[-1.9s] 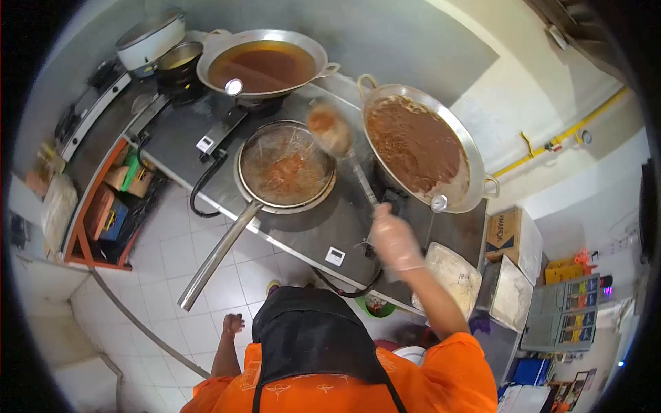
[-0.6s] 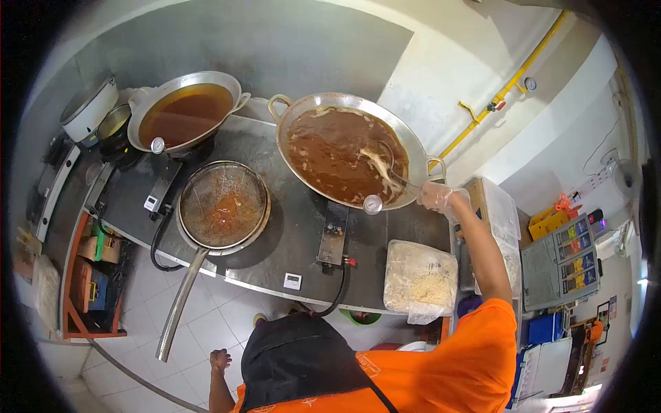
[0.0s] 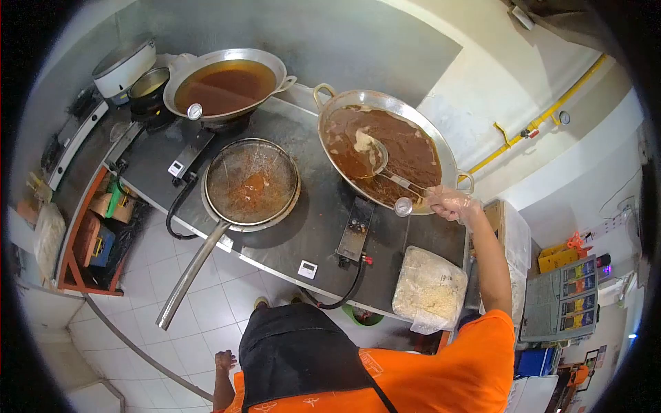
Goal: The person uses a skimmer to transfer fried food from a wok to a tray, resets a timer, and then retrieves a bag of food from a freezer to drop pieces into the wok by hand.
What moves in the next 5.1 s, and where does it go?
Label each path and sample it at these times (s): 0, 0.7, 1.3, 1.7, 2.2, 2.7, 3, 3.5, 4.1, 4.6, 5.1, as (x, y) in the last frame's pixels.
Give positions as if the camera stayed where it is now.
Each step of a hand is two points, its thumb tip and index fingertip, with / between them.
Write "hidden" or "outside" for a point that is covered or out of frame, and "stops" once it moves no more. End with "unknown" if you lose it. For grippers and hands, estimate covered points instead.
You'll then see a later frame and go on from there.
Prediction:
small wire-handled mesh skimmer: (368, 158) (295, 141) (248, 180) (252, 156) (265, 172) (274, 174) (237, 167) (252, 186) (255, 180) stops
large long-handled mesh strainer: (251, 183) (251, 183) (247, 183) (249, 179) (238, 176) (237, 173) (232, 163) (253, 187) stops
left hand: (230, 351)/(231, 353) (180, 315)/(196, 318) (196, 308)/(202, 305) (195, 315)/(195, 317) (199, 327)/(195, 327) (185, 333)/(179, 329) (183, 331)/(178, 327) (197, 305)/(210, 303) (209, 304)/(213, 306) (321, 278)/(307, 261) (315, 307)/(308, 302)
right hand: (428, 201)/(437, 202) (358, 226)/(361, 228) (264, 254)/(265, 257) (265, 256)/(266, 255) (265, 260)/(265, 260) (284, 270)/(285, 267) (273, 266)/(275, 264) (271, 262)/(278, 248) (366, 311)/(364, 311) (392, 320)/(388, 320) (383, 299)/(380, 299)

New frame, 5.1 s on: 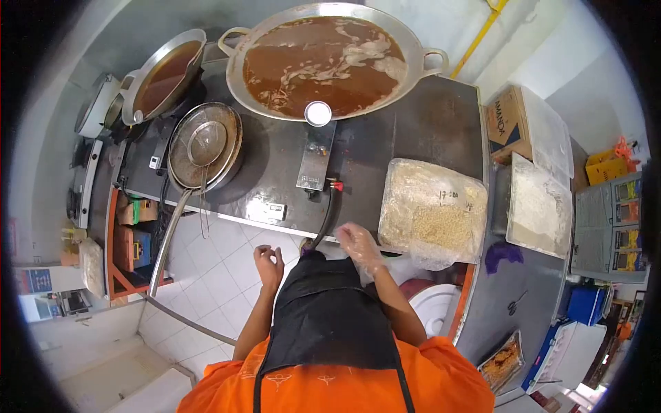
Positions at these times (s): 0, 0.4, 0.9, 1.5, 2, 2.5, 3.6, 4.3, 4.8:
small scrap of clear plastic: hidden hidden hidden hidden hidden hidden (446, 216) (376, 260) hidden
left hand: (279, 251)/(270, 247) (279, 229)/(275, 229) (430, 206)/(426, 194) (436, 197)/(436, 192) (418, 221)/(412, 217) (295, 305)/(294, 308) (388, 253)/(387, 249) (380, 259)/(373, 257) (400, 264)/(394, 260)
right hand: (342, 234)/(343, 233) (329, 234)/(332, 232) (457, 223)/(454, 211) (439, 206)/(439, 200) (430, 191)/(430, 180) (420, 204)/(422, 204) (460, 225)/(457, 225) (444, 211)/(441, 202) (440, 209)/(439, 197)

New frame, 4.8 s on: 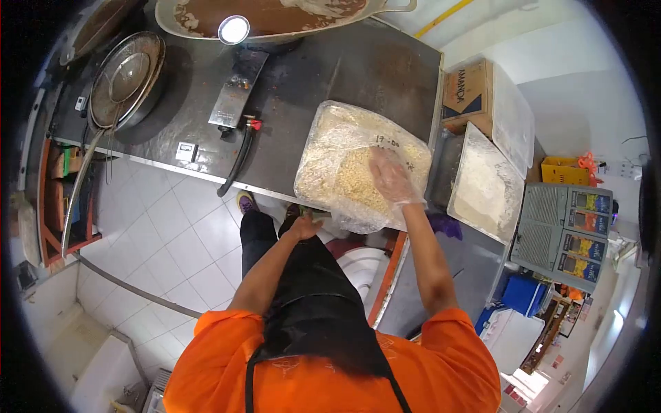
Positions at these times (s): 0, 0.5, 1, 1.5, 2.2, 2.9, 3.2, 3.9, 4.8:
breaded chicken fillet: hidden hidden hidden hidden (374, 156) (404, 160) (399, 147) outside hidden
left hand: (321, 222)/(316, 216) (228, 254)/(224, 250) (221, 308)/(223, 309) (221, 287)/(223, 286) (232, 298)/(233, 297) (220, 275)/(222, 275) (219, 274)/(221, 276) (195, 266)/(199, 266) (196, 238)/(198, 238)
right hand: (373, 163)/(374, 150) (348, 136)/(348, 120) (358, 164)/(366, 148) (369, 155)/(370, 145) (376, 157)/(376, 153) (409, 159)/(414, 145) (418, 144)/(427, 133) outside (361, 165)/(364, 152)

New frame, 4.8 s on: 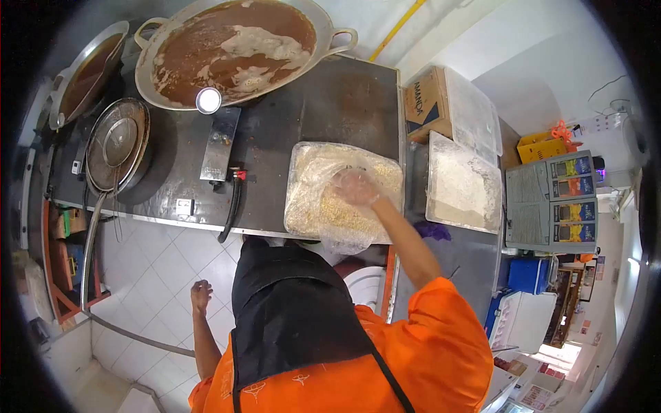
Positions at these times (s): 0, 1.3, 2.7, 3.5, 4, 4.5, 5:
breaded chicken fillet: hidden hidden hidden (324, 208) (354, 188) (218, 28) (192, 49)
left hand: (205, 282)/(207, 282) (236, 316)/(238, 316) (240, 321)/(241, 320) (238, 321)/(239, 321) (233, 320)/(236, 320) (224, 309)/(227, 309) (232, 331)/(235, 330)
right hand: (338, 194)/(338, 182) (361, 188)/(375, 180) (319, 200)/(313, 186) (318, 208)/(312, 198) (364, 193)/(362, 183) (243, 23)/(241, 13) (223, 33)/(222, 26)

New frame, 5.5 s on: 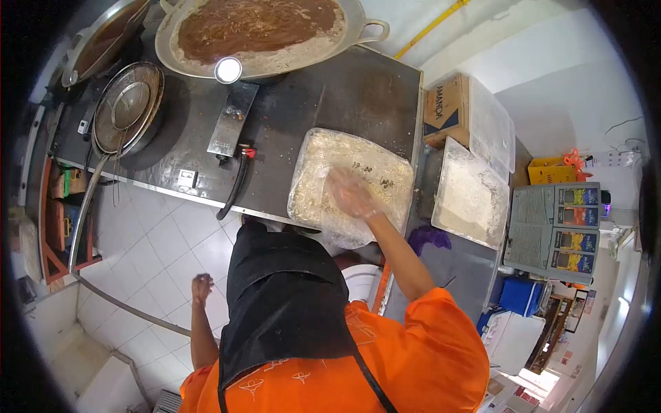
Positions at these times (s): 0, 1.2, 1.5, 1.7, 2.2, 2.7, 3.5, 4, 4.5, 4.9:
breaded chicken fillet: hidden (339, 58) (288, 32) (289, 32) hidden hidden hidden hidden hidden hidden
breaded chicken fillet: hidden hidden hidden hidden hidden hidden (401, 206) (404, 194) (320, 39) (270, 28)
left hand: (207, 276)/(209, 276) (219, 284)/(222, 284) (219, 302)/(221, 302) (227, 315)/(229, 314) (211, 276)/(213, 277) (217, 294)/(219, 294) (217, 288)/(219, 289) (218, 295)/(221, 296) (211, 279)/(213, 279) (214, 299)/(217, 300)
right hand: (332, 188)/(334, 183) (350, 55)/(356, 42) (294, 23)/(295, 15) (311, 45)/(316, 36) (362, 187)/(364, 177) (386, 181)/(387, 180) (399, 192)/(401, 192) (414, 186)/(417, 181) (345, 28)/(352, 23) (275, 13)/(279, 4)

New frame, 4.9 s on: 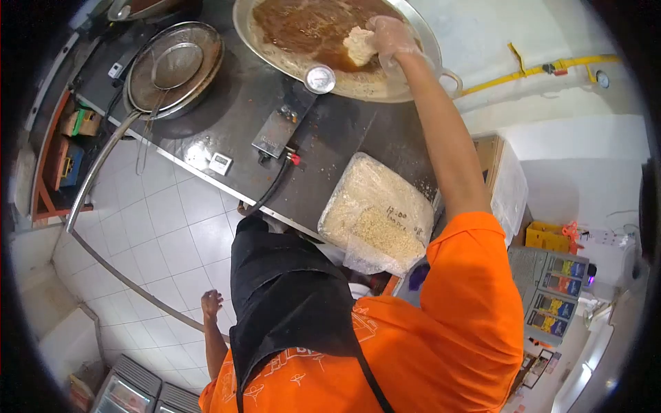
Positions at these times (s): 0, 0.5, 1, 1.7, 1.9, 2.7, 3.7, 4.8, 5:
breaded chicken fillet: hidden hidden hidden hidden hidden (417, 239) (419, 239) outside (293, 3)
left hand: (214, 290)/(216, 290) (218, 283)/(221, 285) (222, 254)/(223, 254) (304, 231)/(301, 223) (340, 228)/(336, 219) (218, 298)/(219, 298) (221, 295)/(221, 293) (223, 296)/(224, 295) (219, 299)/(222, 299)
right hand: (371, 34)/(377, 25) (398, 229)/(398, 222) (414, 252)/(419, 243) (412, 253)/(413, 234) (415, 251)/(418, 228) (416, 249)/(414, 232) (432, 229)/(435, 224) outside outside

